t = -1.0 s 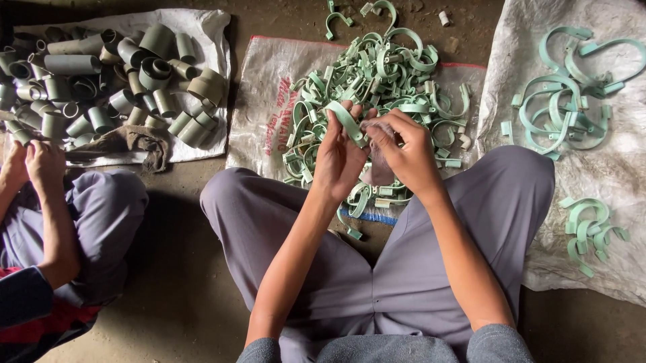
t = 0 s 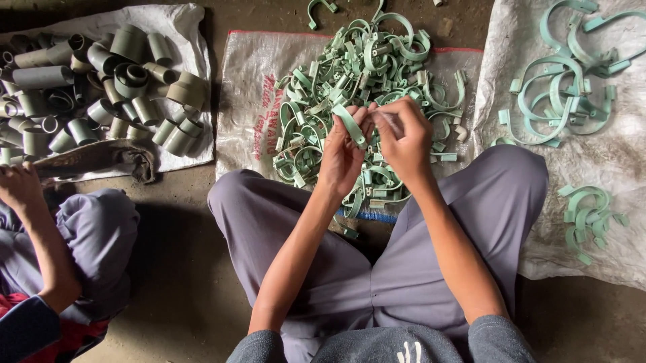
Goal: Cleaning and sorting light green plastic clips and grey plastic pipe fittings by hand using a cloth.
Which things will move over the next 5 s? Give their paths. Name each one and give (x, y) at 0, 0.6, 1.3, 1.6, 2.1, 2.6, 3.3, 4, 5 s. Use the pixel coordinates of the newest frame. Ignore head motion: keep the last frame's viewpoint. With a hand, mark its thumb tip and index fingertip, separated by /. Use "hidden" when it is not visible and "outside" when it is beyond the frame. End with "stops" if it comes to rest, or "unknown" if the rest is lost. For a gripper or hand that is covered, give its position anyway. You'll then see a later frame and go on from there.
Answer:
light green curved plastic clip: (349, 123) (353, 126) (362, 123) (372, 124) (370, 121) (364, 118) (358, 106) (371, 85) hidden
small pinkish-grey cloth: (390, 125) (391, 147) (394, 156) (401, 146) (403, 147) (400, 144) (377, 133) (376, 125) (356, 166)
left hand: (337, 117)/(358, 106) (349, 128)/(368, 117) (358, 126)/(378, 114) (380, 131)/(396, 126) (382, 130)/(395, 121) (379, 130)/(390, 121) (356, 108)/(375, 100) (364, 95)/(376, 95) (348, 136)/(368, 134)
right hand: (377, 111)/(380, 113) (361, 141)/(369, 141) (382, 143)/(378, 151) (394, 133)/(389, 143) (392, 133)/(387, 142) (386, 134)/(383, 137) (376, 125)/(370, 127) (373, 107)/(373, 111) (352, 159)/(335, 160)

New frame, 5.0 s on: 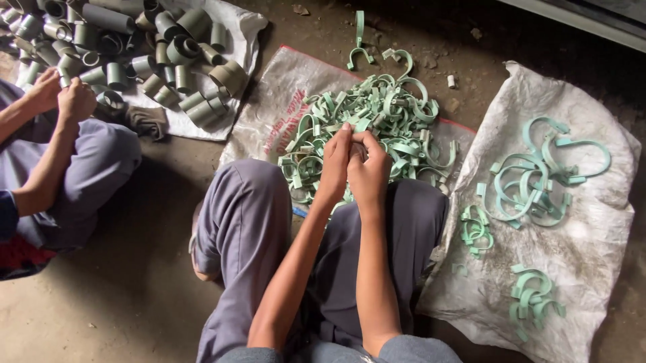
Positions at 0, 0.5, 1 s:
small pinkish-grey cloth: (358, 152) (246, 134) (249, 162)
left hand: (358, 131)/(374, 136) (246, 115)/(261, 111) (65, 80)/(73, 70)
right hand: (357, 147)/(344, 142) (250, 108)/(247, 103) (285, 148)/(288, 141)

